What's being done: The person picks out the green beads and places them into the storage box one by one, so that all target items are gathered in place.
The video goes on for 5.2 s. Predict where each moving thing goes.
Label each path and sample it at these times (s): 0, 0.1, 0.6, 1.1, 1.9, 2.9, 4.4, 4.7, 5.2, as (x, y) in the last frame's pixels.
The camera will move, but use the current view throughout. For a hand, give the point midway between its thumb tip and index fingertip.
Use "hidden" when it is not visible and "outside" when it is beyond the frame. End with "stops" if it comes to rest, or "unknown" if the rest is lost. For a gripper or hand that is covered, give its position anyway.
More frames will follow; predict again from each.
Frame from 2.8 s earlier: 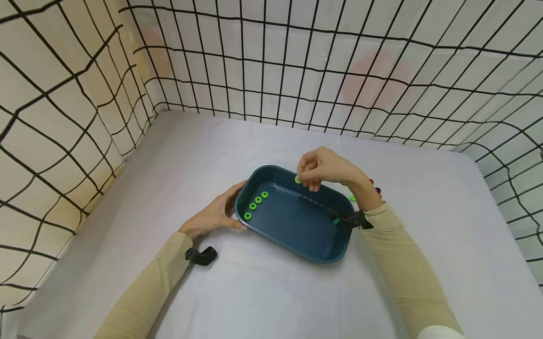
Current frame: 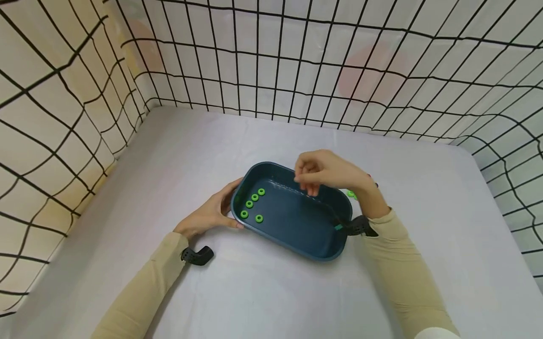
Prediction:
right hand: (301, 181) (323, 175) (369, 190) (369, 189) (366, 192) (366, 190) (272, 190) (267, 203) (267, 209)

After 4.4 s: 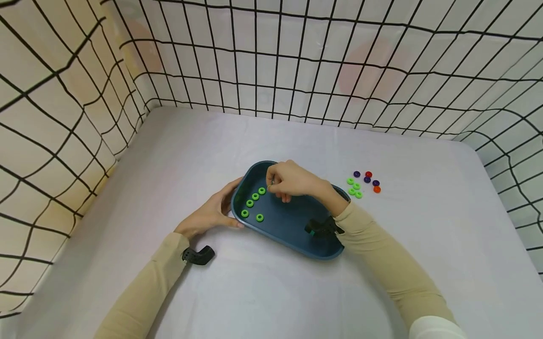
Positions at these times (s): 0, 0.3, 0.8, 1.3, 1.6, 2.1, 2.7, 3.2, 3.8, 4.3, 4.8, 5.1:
right hand: (272, 189) (268, 202) (268, 208) (268, 208) (268, 208) (280, 187) (356, 179) (362, 194) stops

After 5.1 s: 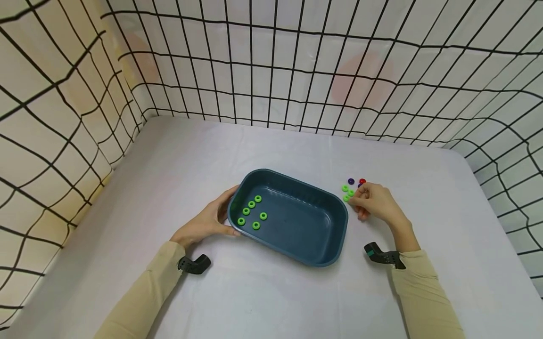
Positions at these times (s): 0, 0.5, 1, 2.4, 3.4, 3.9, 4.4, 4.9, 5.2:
green ring bead: (350, 202) hidden hidden (269, 208) stops
right hand: (355, 201) (356, 189) (326, 175) (271, 207) (272, 201) (324, 170) (355, 190) stops

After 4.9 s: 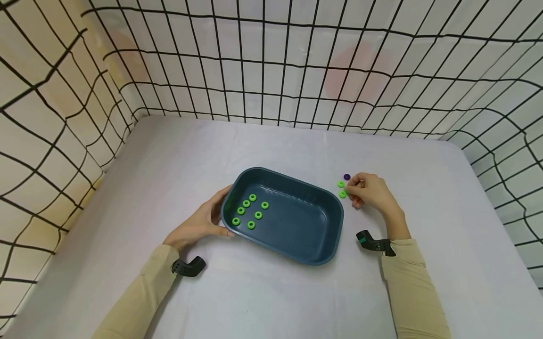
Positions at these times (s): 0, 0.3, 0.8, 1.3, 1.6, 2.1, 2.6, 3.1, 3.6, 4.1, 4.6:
green ring bead: (346, 189) (346, 189) (347, 190) (346, 185) (346, 182) (345, 177) (306, 196) (266, 214) (268, 234) stops
right hand: (350, 188) (352, 190) (353, 190) (354, 188) (357, 187) (348, 174) (293, 184) (270, 214) (271, 232) stops

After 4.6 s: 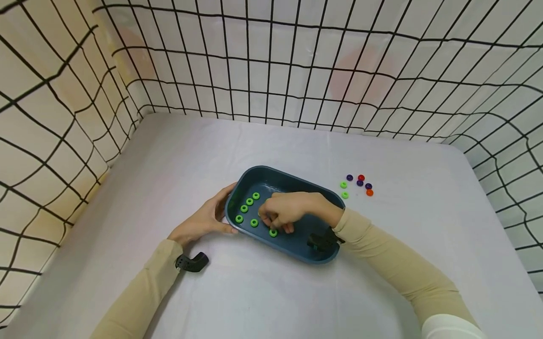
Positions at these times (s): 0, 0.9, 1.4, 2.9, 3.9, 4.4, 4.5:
green ring bead: (344, 195) (344, 195) (344, 195) (344, 196) (344, 196) (351, 190) (352, 185)
right hand: (274, 227) (343, 180) (358, 191) (349, 195) (350, 196) (356, 189) (357, 184)

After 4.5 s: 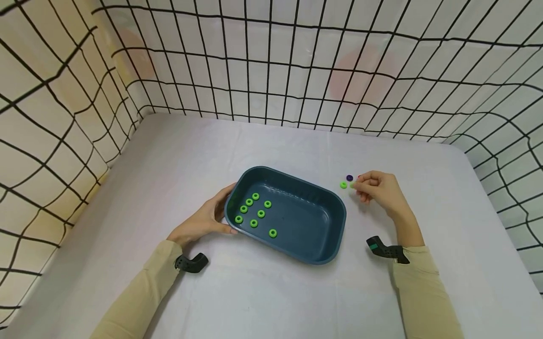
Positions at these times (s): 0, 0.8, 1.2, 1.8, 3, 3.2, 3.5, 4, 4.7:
green ring bead: (351, 186) (276, 205) (279, 221) stops
green ring bead: (344, 185) (344, 185) (344, 185) (344, 185) (344, 185) (342, 185) (342, 185) (342, 185) (351, 172)
right hand: (357, 184) (280, 205) (282, 221) (282, 214) (347, 182) (347, 183) (347, 185) (346, 185) (353, 171)

